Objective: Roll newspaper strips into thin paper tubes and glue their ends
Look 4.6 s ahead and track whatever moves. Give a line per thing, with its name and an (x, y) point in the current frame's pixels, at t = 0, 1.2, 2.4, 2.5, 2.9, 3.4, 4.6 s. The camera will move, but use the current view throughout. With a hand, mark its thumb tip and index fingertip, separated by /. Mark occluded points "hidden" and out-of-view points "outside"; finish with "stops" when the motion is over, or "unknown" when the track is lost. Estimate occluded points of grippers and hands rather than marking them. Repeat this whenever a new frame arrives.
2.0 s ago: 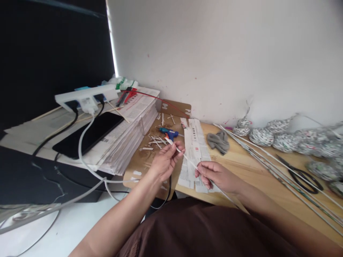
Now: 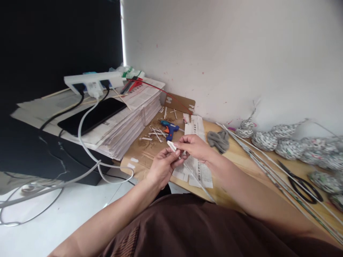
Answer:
thin rolled paper tube: (195, 178) (193, 174) (182, 174) (180, 174) (179, 175) (183, 176) (187, 169)
blue hot glue gun: (170, 128) (170, 128) (170, 127) (171, 126) (176, 113) (204, 102) (199, 139)
left hand: (180, 151)/(177, 151) (169, 148)/(170, 148) (157, 151)/(157, 150) (156, 152)/(157, 150) (157, 151)/(157, 147) (159, 150)/(159, 147) (169, 140)/(167, 139)
right hand: (173, 144)/(178, 147) (181, 162)/(182, 171) (166, 134)/(171, 138) (168, 131)/(171, 133) (177, 125)/(178, 123) (211, 106)/(198, 113) (197, 154)/(192, 147)

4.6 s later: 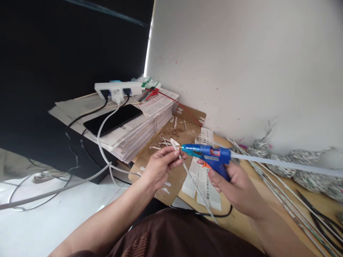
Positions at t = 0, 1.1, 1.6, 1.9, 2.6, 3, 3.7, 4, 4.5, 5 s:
thin rolled paper tube: (195, 184) (194, 185) (194, 185) (193, 185) (190, 189) (188, 185) (202, 186) (211, 190) (219, 194) (222, 194)
blue hot glue gun: (211, 156) (209, 157) (208, 157) (208, 157) (196, 136) (180, 138) (178, 142) stops
left hand: (179, 152)/(177, 150) (178, 153)/(177, 151) (177, 153)/(176, 151) (177, 153)/(176, 150) (169, 155)/(167, 152) (167, 155)/(165, 152) (181, 155)/(178, 151) (187, 157)/(184, 154) (194, 159)/(191, 156) (199, 162)/(196, 160)
right hand: (208, 171)/(202, 161) (205, 172)/(201, 165) (204, 172)/(201, 166) (204, 171)/(200, 164) (194, 140)/(189, 152) (177, 138)/(179, 156) (189, 170)/(187, 181) (200, 172)/(197, 187) (209, 177)/(204, 190) (212, 185)/(211, 193)

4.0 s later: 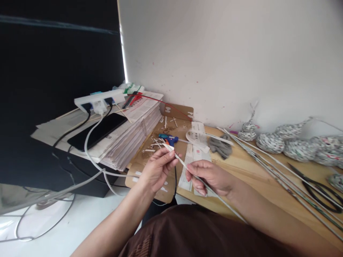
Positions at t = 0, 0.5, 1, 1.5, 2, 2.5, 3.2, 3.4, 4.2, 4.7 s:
thin rolled paper tube: (200, 180) (209, 182) (213, 181) (219, 188) (224, 189) (221, 196) (246, 222) (244, 212) hidden hidden
newspaper strip with green picture: (198, 139) (198, 139) (198, 139) (198, 139) (198, 139) (198, 139) (198, 139) (198, 139) (198, 139) (229, 124)
left hand: (174, 153)/(172, 151) (182, 154)/(179, 152) (187, 155)/(184, 155) (192, 158)/(189, 157) (188, 157)/(191, 157) (193, 164)/(193, 163) (202, 181)/(197, 175) (202, 172)/(198, 171) (185, 150)/(185, 157) (183, 150)/(184, 157)
right hand: (188, 165)/(188, 180) (198, 168)/(196, 181) (202, 175)/(204, 183) (211, 175)/(211, 191) (214, 173)/(212, 189) (211, 185)/(207, 196) (242, 219)/(228, 234) (248, 217)/(242, 221) (243, 149)/(242, 145) (244, 137)/(242, 142)

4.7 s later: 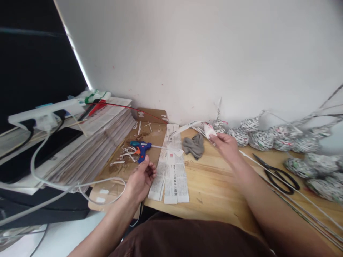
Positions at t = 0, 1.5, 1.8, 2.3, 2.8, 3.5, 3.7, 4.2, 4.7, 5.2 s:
newspaper strip with green picture: (192, 126) (185, 162) (177, 154) (177, 159) (177, 161) (175, 156) (190, 138) (200, 138) (201, 142) outside
newspaper strip: hidden (193, 172) (187, 166) (194, 178) (194, 177) (173, 160) (178, 178) (177, 202) (179, 201) hidden
grey cloth: (193, 146) (191, 146) (191, 149) (204, 149) (204, 149) (204, 149) (204, 149) (204, 149) (204, 149) (208, 154)
left hand: (150, 158)/(151, 165) (179, 152)/(179, 153) (173, 149)/(170, 146) (169, 146)/(167, 145) (172, 152)/(172, 153) (169, 156)/(169, 157) (176, 181)/(174, 184) (159, 223)/(164, 224) unknown
right hand: (209, 136)/(209, 141) (193, 146)/(191, 145) (192, 146)/(197, 149) (182, 170)/(186, 170) (179, 164)/(185, 168) (181, 162)/(188, 170) (194, 146)/(190, 144) (215, 132)/(207, 131) (220, 132)/(210, 139) outside

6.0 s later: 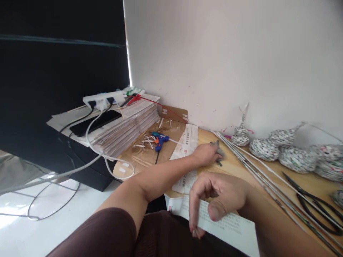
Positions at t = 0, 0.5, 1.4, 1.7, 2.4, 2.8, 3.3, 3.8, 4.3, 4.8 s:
newspaper strip with green picture: (180, 207) (182, 192) (191, 169) (189, 160) (169, 171) (165, 171) (182, 184) (191, 177) (189, 178) (189, 179)
grey cloth: (218, 152) (216, 153) (216, 153) (216, 153) (216, 153) (216, 153) (210, 151) (211, 149) (211, 147) (210, 145)
left hand: (222, 157)/(216, 152) (204, 138)/(202, 143) (198, 142)/(198, 139) (191, 132)/(189, 133) (169, 119)/(181, 119) (169, 127)/(177, 128) (192, 140)/(193, 140) (207, 139)/(207, 141) (204, 142)/(205, 144) (206, 143)/(207, 145)
right hand: (212, 216)/(193, 228) (213, 165)/(193, 181) (209, 139)/(194, 142) (194, 151)/(191, 158) (177, 190)/(183, 196) (181, 200)/(189, 204) (205, 154)/(212, 147) (211, 147)/(214, 152) (213, 145)/(211, 145) (209, 150)/(205, 147)

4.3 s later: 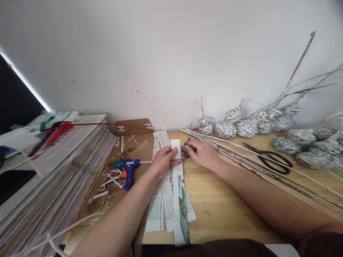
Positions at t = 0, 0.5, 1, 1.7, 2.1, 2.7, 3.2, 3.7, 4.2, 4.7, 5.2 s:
newspaper strip with green picture: (181, 200) (181, 203) (170, 185) (177, 198) stops
grey cloth: (187, 148) (186, 147) (178, 150) (186, 147) (190, 142) stops
left hand: (179, 149)/(180, 150) (181, 149)/(183, 150) (162, 136)/(165, 137) (177, 148)/(177, 148) (180, 150)/(180, 150) (180, 150)/(182, 150) (182, 151)/(182, 152) (183, 152)/(184, 153) (184, 153)/(185, 154) (185, 154)/(185, 156) (183, 152)/(183, 155)
right hand: (188, 147)/(186, 147) (186, 154)/(181, 151) (184, 153)/(180, 150) (185, 147)/(181, 147) (182, 146)/(179, 152) (182, 147)/(179, 150) (181, 150)/(176, 151) (182, 148)/(178, 152) (182, 146)/(181, 151) (181, 148)/(181, 151) (184, 145)/(183, 151)

